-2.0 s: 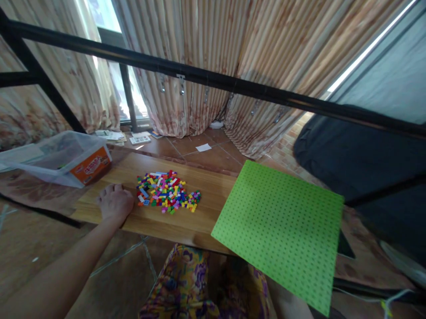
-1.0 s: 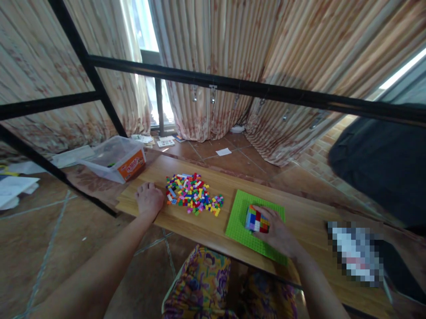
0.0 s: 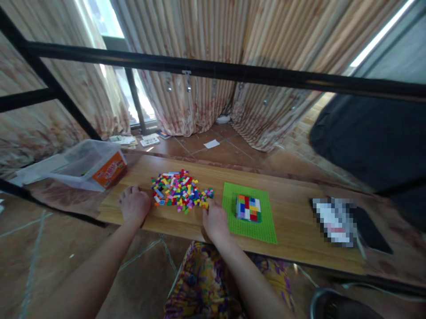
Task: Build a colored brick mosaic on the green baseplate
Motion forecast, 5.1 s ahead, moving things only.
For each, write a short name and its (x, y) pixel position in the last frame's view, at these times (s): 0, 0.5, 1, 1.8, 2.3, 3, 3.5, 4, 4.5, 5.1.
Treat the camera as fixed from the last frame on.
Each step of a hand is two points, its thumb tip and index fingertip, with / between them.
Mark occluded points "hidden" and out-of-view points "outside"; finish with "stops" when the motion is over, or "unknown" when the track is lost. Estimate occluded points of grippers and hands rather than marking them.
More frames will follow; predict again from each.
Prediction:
small yellow brick: hidden hidden hidden hidden hidden (208, 207) (219, 215) (209, 207) (198, 205) hidden
right hand: (207, 209)/(204, 201) (208, 204)/(203, 196) (216, 200)/(212, 187) (209, 204)/(206, 201) (206, 201)/(205, 203) (209, 210)/(205, 205) (221, 219)/(219, 216) (210, 210)/(210, 208) (200, 208)/(199, 207) (165, 195)/(166, 192)

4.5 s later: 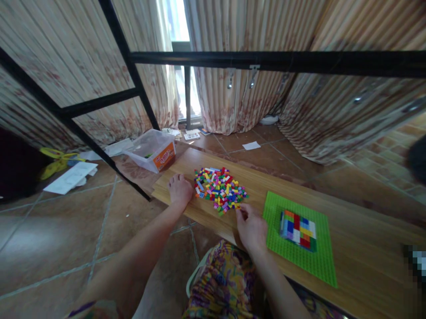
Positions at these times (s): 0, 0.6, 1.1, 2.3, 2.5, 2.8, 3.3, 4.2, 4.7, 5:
small black brick: hidden hidden (226, 191) hidden hidden (241, 263) (230, 208) (244, 208) hidden hidden
left hand: (184, 181)/(184, 177) (185, 182)/(184, 178) (185, 182)/(184, 178) (257, 297)/(249, 301) (253, 296)/(245, 305) (238, 258)/(235, 269) (212, 209)/(215, 207) (212, 209)/(216, 197) (199, 182)/(200, 182) (203, 182)/(203, 183)
right hand: (239, 210)/(237, 208) (205, 188)/(206, 185) (225, 193)/(226, 188) (250, 297)/(243, 287) (250, 301)/(244, 294) (247, 268)/(242, 260) (233, 211)/(227, 208) (244, 211)/(240, 207) stops

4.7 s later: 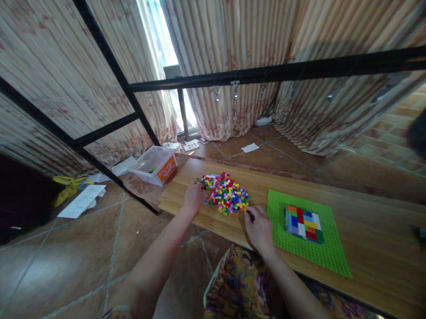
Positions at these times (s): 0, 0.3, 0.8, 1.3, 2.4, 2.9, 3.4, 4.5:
left hand: (202, 190)/(203, 189) (206, 189)/(206, 190) (210, 188)/(210, 188) (218, 190)/(224, 187) (209, 191)/(213, 191) (225, 201)/(233, 196) (214, 199)/(221, 193) (218, 201)/(222, 196)

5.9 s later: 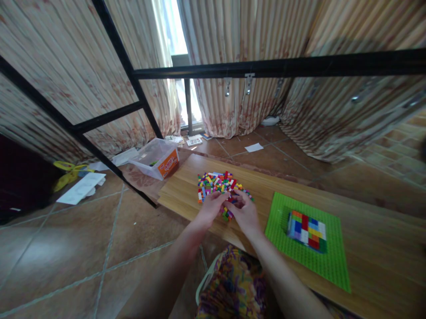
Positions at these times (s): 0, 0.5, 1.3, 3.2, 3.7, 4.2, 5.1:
cluster of white, green and pink bricks: (228, 198) (235, 208) (283, 268) hidden hidden hidden hidden
left hand: (231, 194)/(228, 200) (242, 215)/(239, 219) (292, 279)/(293, 275) (231, 187)/(228, 193) (231, 185)/(227, 195) (226, 187)/(225, 196) unknown
right hand: (226, 202)/(232, 190) (240, 209)/(236, 209) (304, 269)/(285, 270) (230, 188)/(233, 197) (231, 185)/(229, 196) (230, 185)/(226, 192) (229, 187)/(228, 197)

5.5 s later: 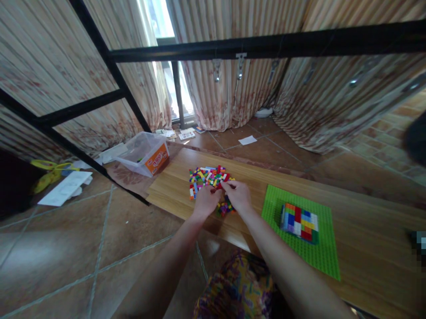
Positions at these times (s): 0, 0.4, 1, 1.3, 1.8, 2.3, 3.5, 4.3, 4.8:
small black brick: hidden (243, 203) (317, 233) (315, 219) (301, 218) stops
small black brick: hidden (216, 193) hidden hidden hidden hidden (310, 238) (299, 218) hidden
left hand: (220, 189)/(219, 197) (215, 183)/(223, 184) (277, 230)/(273, 222) (279, 231)/(276, 222) (279, 229)/(276, 223) (279, 229)/(275, 222) (317, 245)/(303, 232) (290, 225)/(296, 215) (295, 229)/(303, 215)
right hand: (222, 182)/(220, 187) (245, 200)/(242, 202) (323, 240)/(315, 235) (321, 221)/(313, 220) (305, 217)/(299, 216) (304, 217)/(297, 218) (315, 251)/(303, 242) (308, 222)/(303, 219) (308, 220)/(304, 217)

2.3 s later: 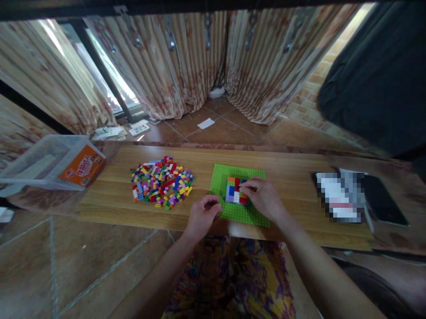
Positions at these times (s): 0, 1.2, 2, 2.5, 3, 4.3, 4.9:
small black brick: hidden (237, 207) (236, 190) hidden hidden (236, 191) (236, 191)
left hand: (221, 206)/(220, 201) (241, 212)/(236, 203) (231, 199)/(235, 189) (234, 202)/(240, 187) (235, 202)/(241, 189) (235, 211)/(237, 196) (181, 229)/(186, 210)
right hand: (241, 188)/(237, 190) (242, 217)/(234, 213) (243, 192)/(240, 190) (242, 191)/(241, 189) (247, 188)/(244, 187) (248, 214)/(241, 198) (201, 203)/(195, 196)

